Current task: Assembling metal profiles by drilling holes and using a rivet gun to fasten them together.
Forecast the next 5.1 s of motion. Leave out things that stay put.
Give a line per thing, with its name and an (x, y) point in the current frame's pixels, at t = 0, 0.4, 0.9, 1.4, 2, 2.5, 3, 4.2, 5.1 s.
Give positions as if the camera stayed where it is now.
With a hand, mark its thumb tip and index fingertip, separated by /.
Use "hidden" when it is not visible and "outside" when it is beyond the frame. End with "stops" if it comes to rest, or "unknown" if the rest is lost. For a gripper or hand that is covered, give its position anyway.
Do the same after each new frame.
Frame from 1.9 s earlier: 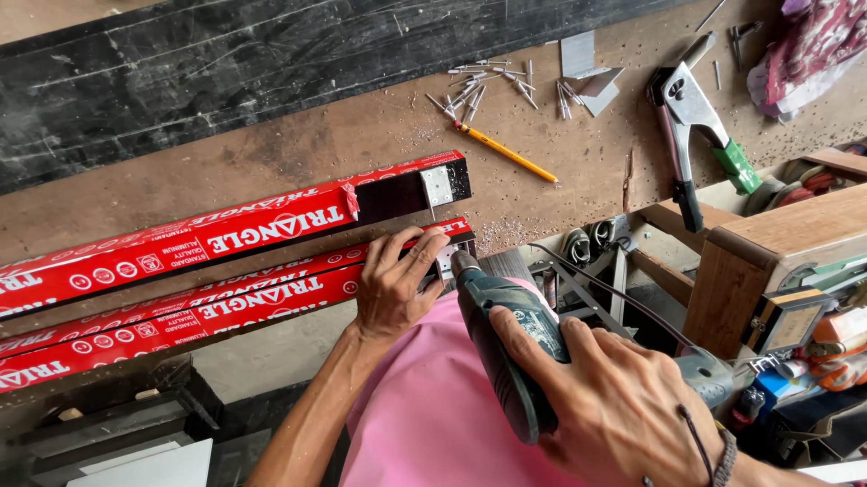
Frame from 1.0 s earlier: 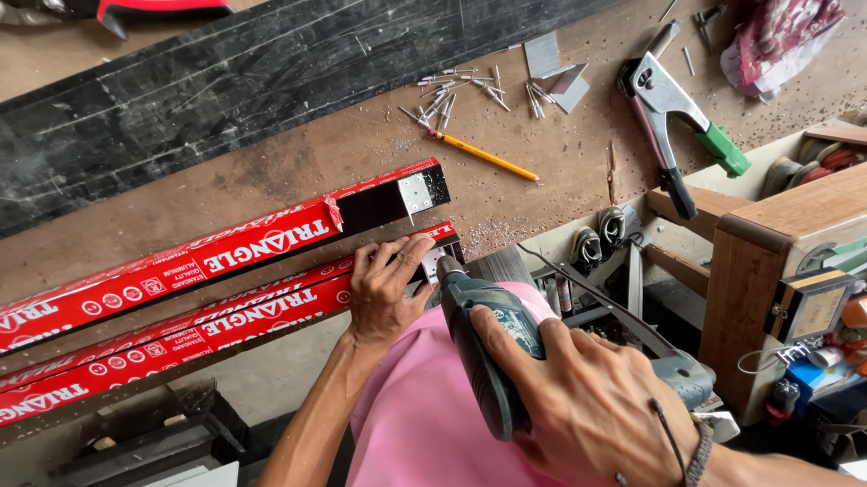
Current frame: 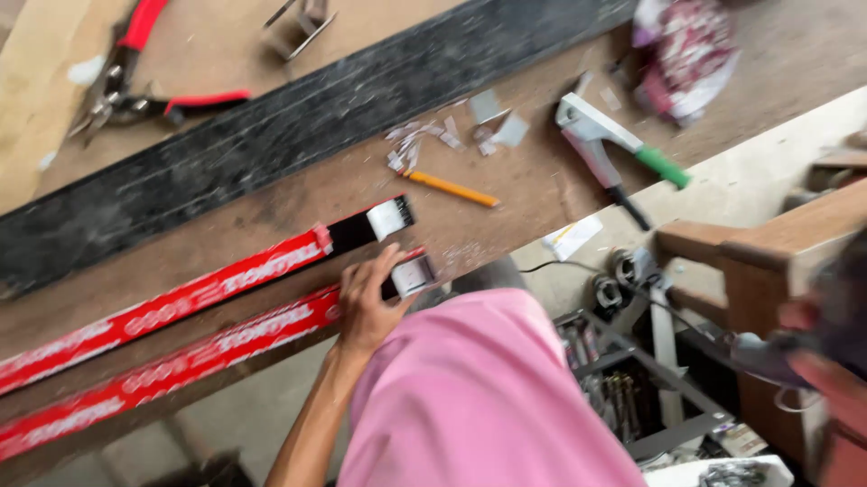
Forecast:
dark teal corded drill: (829, 325) (796, 110) (791, 70) (781, 80) stops
hand rivet gun with green grip: (603, 142) (603, 142) (603, 142) (676, 154) (494, 261) (473, 273) (471, 287) (462, 291) (471, 282)
small silver blind rivet: hidden hidden hidden (461, 157) (413, 227) (391, 204) (386, 227) hidden hidden
left hand: (420, 292)/(393, 251) (426, 265)/(421, 257) (467, 153)/(471, 157) (456, 161)/(462, 142) (386, 223)/(370, 196) (434, 297)/(339, 235) (418, 327)/(348, 237) (403, 297)/(384, 287) (400, 294)/(383, 284)
right hand: (774, 323)/(799, 297) (741, 126)/(834, 83) (738, 97)/(778, 79) (661, 192)/(690, 178) (512, 267)/(467, 284) (454, 303)/(448, 311) (464, 318)/(493, 330) (481, 310)/(485, 293) (513, 294)/(503, 280)

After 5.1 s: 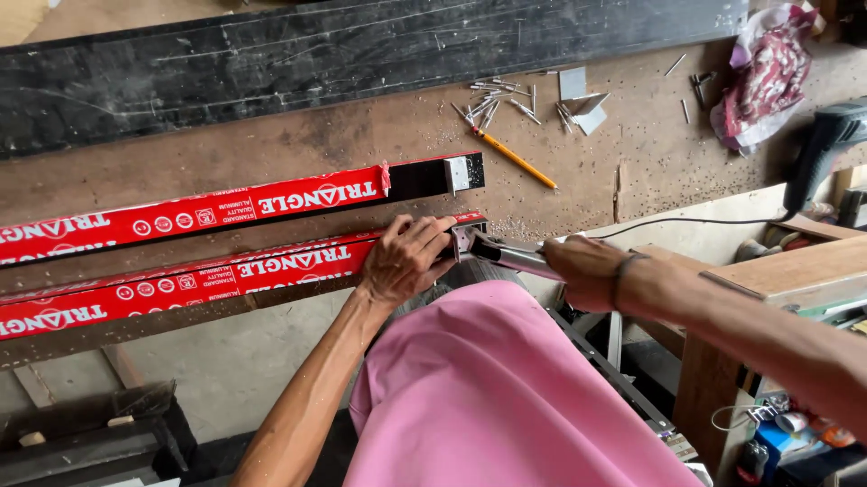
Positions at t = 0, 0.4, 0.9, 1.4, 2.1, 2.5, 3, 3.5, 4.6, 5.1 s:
dark teal corded drill: (832, 135) (832, 135) (832, 135) (832, 135) (832, 135) (832, 135) (832, 135) (832, 135) (832, 135) (793, 143)
hand rivet gun with green grip: (528, 260) (526, 250) (525, 247) (527, 250) (538, 255) (664, 336) (632, 330) (639, 328) (650, 158) (650, 158)
red-wrapped aluminum profile: (244, 206) (244, 206) (244, 206) (244, 206) (244, 206) (244, 206) (206, 217) (214, 217) (208, 222) (231, 221)
left hand: (459, 257)/(448, 242) (459, 256)/(447, 241) (458, 257)/(448, 243) (457, 258)/(446, 245) (462, 257)/(449, 243) (469, 268)/(459, 231) (452, 205)/(453, 155) (468, 199)/(450, 160) (472, 200)/(466, 159) (471, 203)/(471, 163)
right hand: (567, 280)/(558, 265) (543, 271)/(550, 246) (541, 264)/(549, 245) (555, 265)/(556, 242) (547, 283)/(567, 279) (665, 359)/(681, 375) (627, 346)/(641, 365) (632, 345)/(644, 366) (765, 158)/(835, 146) (773, 137)/(776, 133)

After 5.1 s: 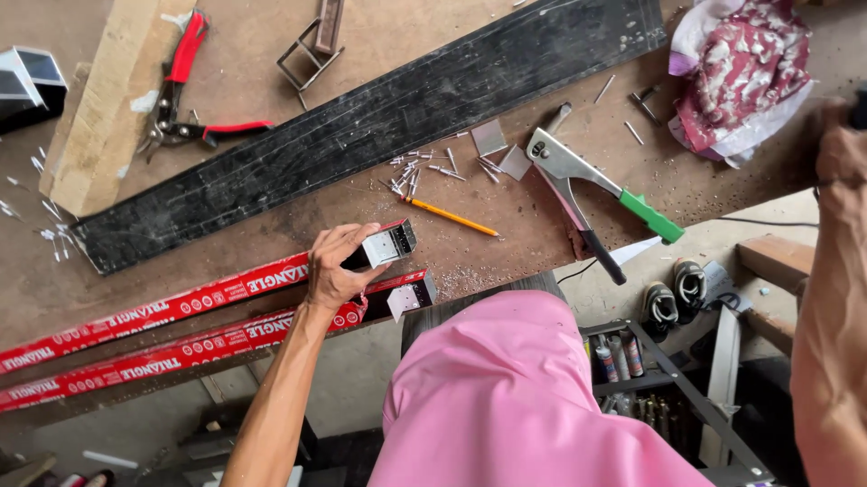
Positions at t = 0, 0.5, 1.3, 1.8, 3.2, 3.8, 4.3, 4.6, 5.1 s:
dark teal corded drill: (858, 111) (796, 313) (441, 347) (424, 337) (394, 330) (401, 314) (414, 315) (414, 315) (401, 310)
red-wrapped aluminum profile: (210, 298) (207, 300) (212, 293) (213, 291) (224, 286) stops
left hand: (390, 261)/(377, 228) (389, 272)/(372, 227) (371, 267)/(370, 229) (368, 267)/(369, 229) (374, 266)/(367, 232) (368, 266)/(366, 230) (377, 261)/(365, 229) stops
right hand: (831, 107)/(839, 99) (746, 413)/(742, 372) (421, 401)/(418, 319) (404, 385)/(397, 306) (360, 380)/(339, 306) (373, 356)/(359, 287) (396, 356)/(369, 278) (398, 356)/(368, 278) (378, 354)/(351, 278)

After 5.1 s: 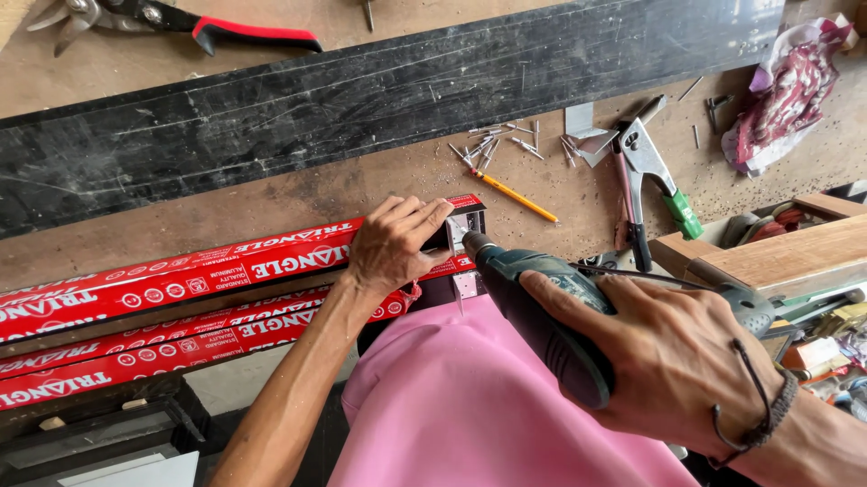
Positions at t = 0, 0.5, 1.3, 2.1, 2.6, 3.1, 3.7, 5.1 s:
dark teal corded drill: (555, 311) (539, 298) (542, 287) (563, 321) (562, 320) (548, 311) (524, 294) (677, 386)
red-wrapped aluminum profile: (241, 264) (236, 266) (241, 263) (234, 273) (234, 273) (235, 267) (237, 264) (260, 281)
right hand: (568, 368)/(529, 279) (591, 347)/(505, 273) (562, 323)/(487, 263) (591, 361)/(556, 279) (593, 355)/(558, 275) (582, 354)/(538, 274) (564, 319)/(495, 264) (656, 425)/(673, 342)

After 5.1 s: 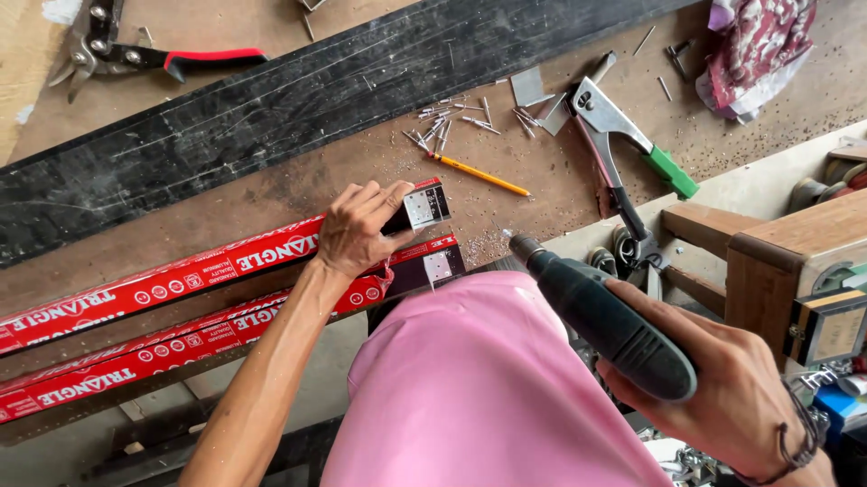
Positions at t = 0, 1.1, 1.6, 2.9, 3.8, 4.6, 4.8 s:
dark teal corded drill: (610, 322) (701, 278) (840, 214) (825, 98) stops
red-wrapped aluminum profile: (226, 265) (205, 267) (255, 256) (208, 275) (202, 273) (215, 268) (217, 268)
right hand: (609, 373)/(614, 283) (669, 336)/(699, 237) (765, 259)/outside (576, 189)/(594, 163) (412, 222)/(420, 220) (514, 214)/(516, 196) (514, 214)/(517, 196)

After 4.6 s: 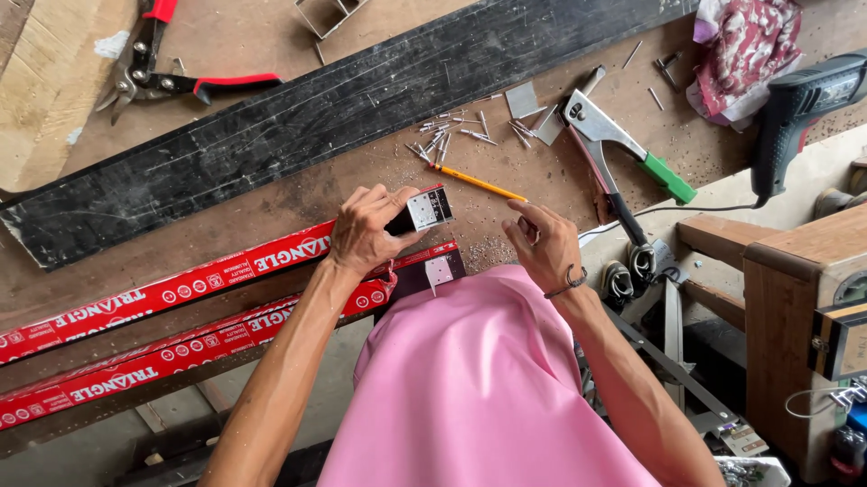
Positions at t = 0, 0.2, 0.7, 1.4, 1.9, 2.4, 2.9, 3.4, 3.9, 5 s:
dark teal corded drill: (806, 101) (806, 101) (806, 101) (819, 94) (815, 215) (569, 277) (492, 256) (491, 249) (454, 253) (465, 276)
red-wrapped aluminum profile: (226, 272) (228, 272) (224, 277) (219, 288) (212, 280) (218, 274) (229, 270) (229, 270) (233, 268) (238, 244)
right hand: (507, 221)/(508, 205) (507, 222)/(509, 205) (544, 197)/(559, 182) (733, 118)/(830, 115) (822, 181)/(820, 189) (574, 338)/(585, 241) (508, 307)/(501, 228) (506, 298)/(497, 222) (471, 307)/(447, 217) (490, 337)/(477, 252)

